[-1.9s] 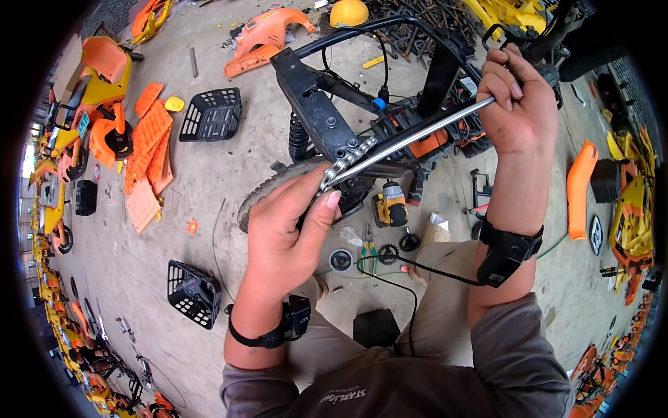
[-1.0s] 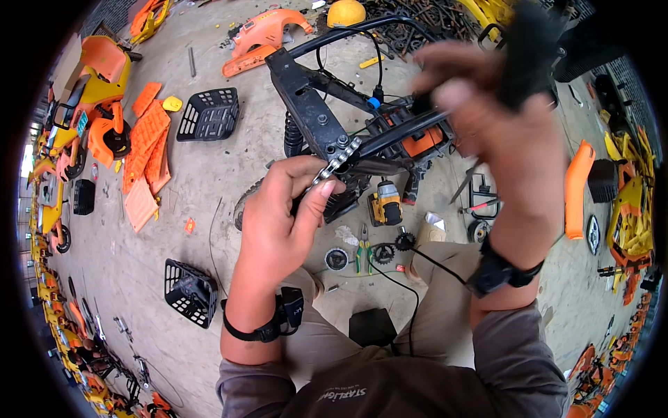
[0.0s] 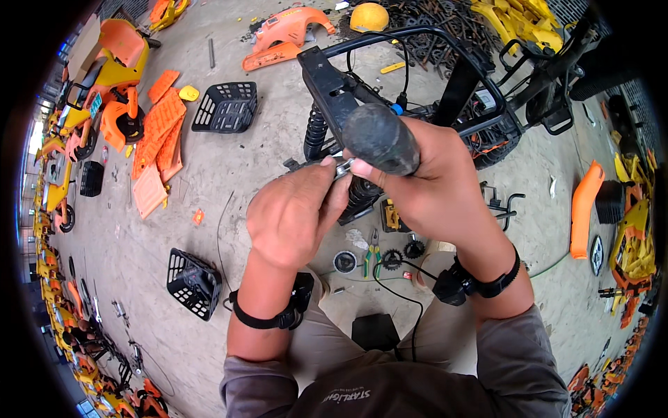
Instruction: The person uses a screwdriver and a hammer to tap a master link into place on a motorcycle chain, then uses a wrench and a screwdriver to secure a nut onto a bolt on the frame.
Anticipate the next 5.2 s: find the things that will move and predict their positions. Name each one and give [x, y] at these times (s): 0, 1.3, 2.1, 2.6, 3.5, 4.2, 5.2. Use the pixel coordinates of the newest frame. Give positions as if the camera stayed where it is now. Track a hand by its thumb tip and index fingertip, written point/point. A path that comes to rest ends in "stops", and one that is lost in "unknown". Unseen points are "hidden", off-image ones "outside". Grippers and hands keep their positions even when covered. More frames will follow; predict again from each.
short silver roller chain: [342, 169] [336, 164] [345, 163] [361, 147] [347, 144] [360, 177] [394, 161]
long black-handled screwdriver: [390, 149] [400, 142] [407, 183] [452, 129] [407, 131] [406, 174] [406, 173]
left hand: [339, 176]/[328, 160] [338, 168]/[323, 155] [334, 172]/[324, 163] [345, 188]/[337, 169] [343, 157]/[331, 138] [365, 195]/[339, 168] [380, 195]/[355, 164]
right hand: [357, 170]/[360, 153] [367, 156]/[359, 139] [366, 178]/[351, 151] [379, 140]/[373, 130] [357, 141]/[358, 132] [374, 182]/[375, 166] [393, 179]/[391, 160]

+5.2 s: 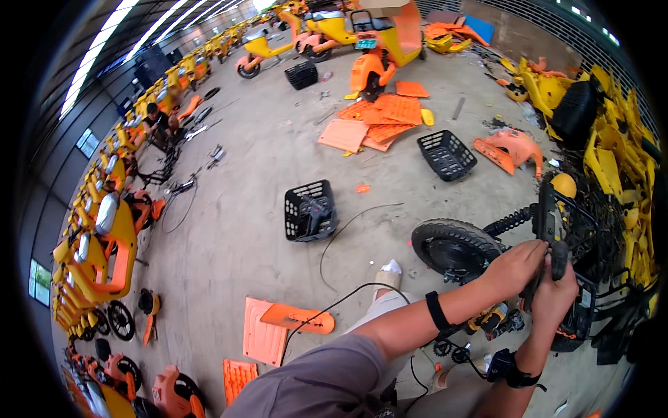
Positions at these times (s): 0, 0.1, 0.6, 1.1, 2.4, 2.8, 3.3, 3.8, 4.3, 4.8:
short silver roller chain: [558, 254] [559, 254] [542, 276] [535, 281] [525, 275] [523, 273] [523, 272] [524, 272] [530, 275] [530, 277]
long black-handled screwdriver: [558, 262] [572, 266] [569, 286] [570, 288] [588, 323] [592, 321] [581, 315] [590, 322] [545, 295] [540, 294]
left hand: [537, 268]/[545, 242] [541, 269]/[550, 245] [543, 285]/[546, 272] [522, 281]/[527, 286] [503, 293]/[506, 287] [502, 289]/[504, 284] [502, 284]/[506, 278] [508, 289]/[511, 278] [514, 281]/[518, 275] [513, 290]/[520, 282]
right hand: [553, 260]/[556, 253] [559, 261]/[560, 256] [555, 277]/[555, 271] [552, 276]/[555, 267] [619, 342]/[627, 320] [622, 333]/[631, 297] [627, 300]/[626, 287] [634, 313]/[637, 296] [531, 292]/[525, 297] [525, 293]/[520, 298]

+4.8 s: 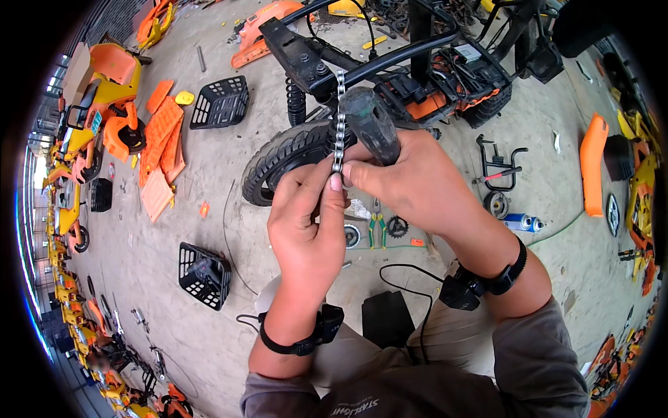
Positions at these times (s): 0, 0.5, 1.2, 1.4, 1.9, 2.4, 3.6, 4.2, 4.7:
short silver roller chain: [339, 141] [338, 145] [345, 128] [348, 145] [345, 148] [342, 164] [349, 157] [338, 155] [341, 151]
long black-handled screwdriver: [379, 140] [377, 148] [374, 168] [383, 146] [377, 140] [377, 155] [382, 156] [392, 149] [387, 153]
left hand: [338, 182]/[335, 162] [339, 190]/[330, 165] [341, 194]/[336, 179] [343, 192]/[341, 182] [345, 194]/[343, 184] [343, 194]/[340, 191] [352, 194]/[346, 174] [342, 181]/[339, 170] [342, 179]/[337, 171]
right hand: [353, 169]/[361, 173] [348, 175]/[353, 178] [357, 193]/[368, 192] [349, 174]/[362, 181] [346, 168]/[363, 168] [356, 185]/[367, 180] [360, 192]/[363, 191] [359, 183]/[359, 185] [361, 180]/[373, 186]

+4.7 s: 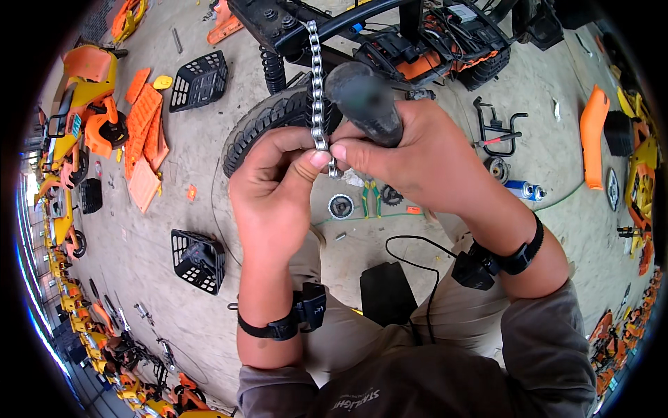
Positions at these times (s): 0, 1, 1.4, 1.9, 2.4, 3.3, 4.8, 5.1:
short silver roller chain: [318, 117] [303, 101] [280, 80] [264, 69] [282, 25] [276, 40] stops
long black-handled screwdriver: [376, 117] [480, 63] hidden hidden outside outside outside outside
left hand: [322, 151]/[316, 142] [294, 132]/[295, 118] [276, 17]/[286, 16] [266, 32]/[279, 32] [272, 33]/[276, 29] [273, 57]/[274, 38] [278, 54]/[279, 32] [279, 54]/[279, 33]
right hand: [344, 151]/[360, 156] [452, 41]/[423, 22] unknown

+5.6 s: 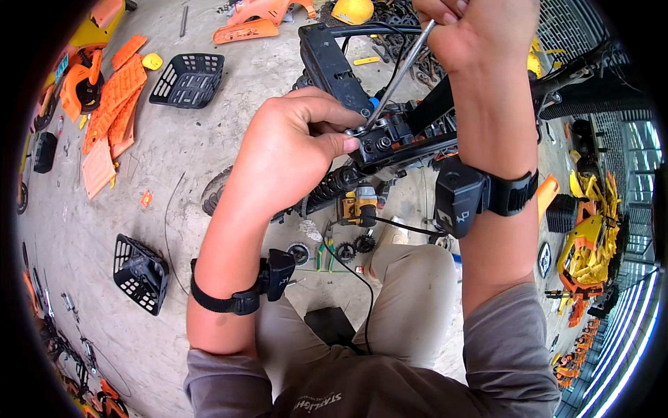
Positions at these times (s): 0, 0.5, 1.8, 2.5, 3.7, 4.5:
short silver roller chain: [355, 132] [357, 130] [359, 130] [355, 128] [338, 122] [347, 119]
long black-handled screwdriver: [426, 31] [391, 29] [413, 34] [386, 41] [376, 84] [394, 87]
left hand: [348, 147]/[356, 124] [348, 148]/[353, 124] [346, 144]/[352, 123] [346, 145]/[350, 122] [336, 130]/[342, 106] [333, 130]/[349, 120]

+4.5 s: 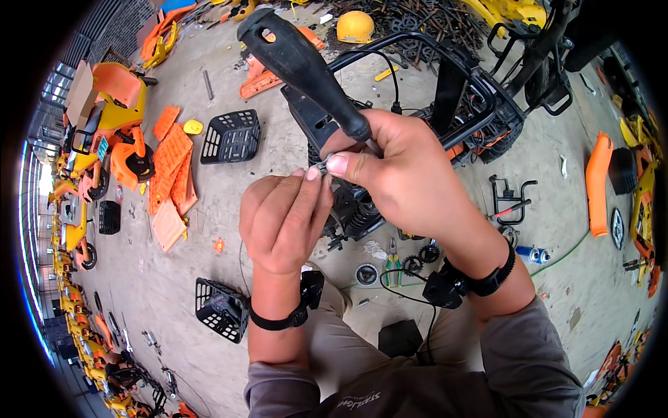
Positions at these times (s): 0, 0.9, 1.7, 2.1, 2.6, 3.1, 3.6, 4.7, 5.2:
short silver roller chain: [322, 167] [336, 205] [352, 231] [367, 228] [359, 172] [339, 174] [343, 162] [345, 161] [349, 156]
long black-handled screwdriver: [353, 123] [360, 117] [558, 281] [537, 343] [526, 351] [404, 75] [310, 86] [346, 65] [357, 52]
left hand: [321, 176]/[317, 171] [316, 179]/[351, 170] [327, 212]/[339, 168] [348, 217]/[354, 172] [370, 196]/[362, 161] [348, 175]/[340, 149] [344, 170]/[338, 160] [347, 168]/[340, 153] [342, 167]/[336, 153]
right hand: [336, 159]/[338, 158] [347, 149]/[340, 140] unknown

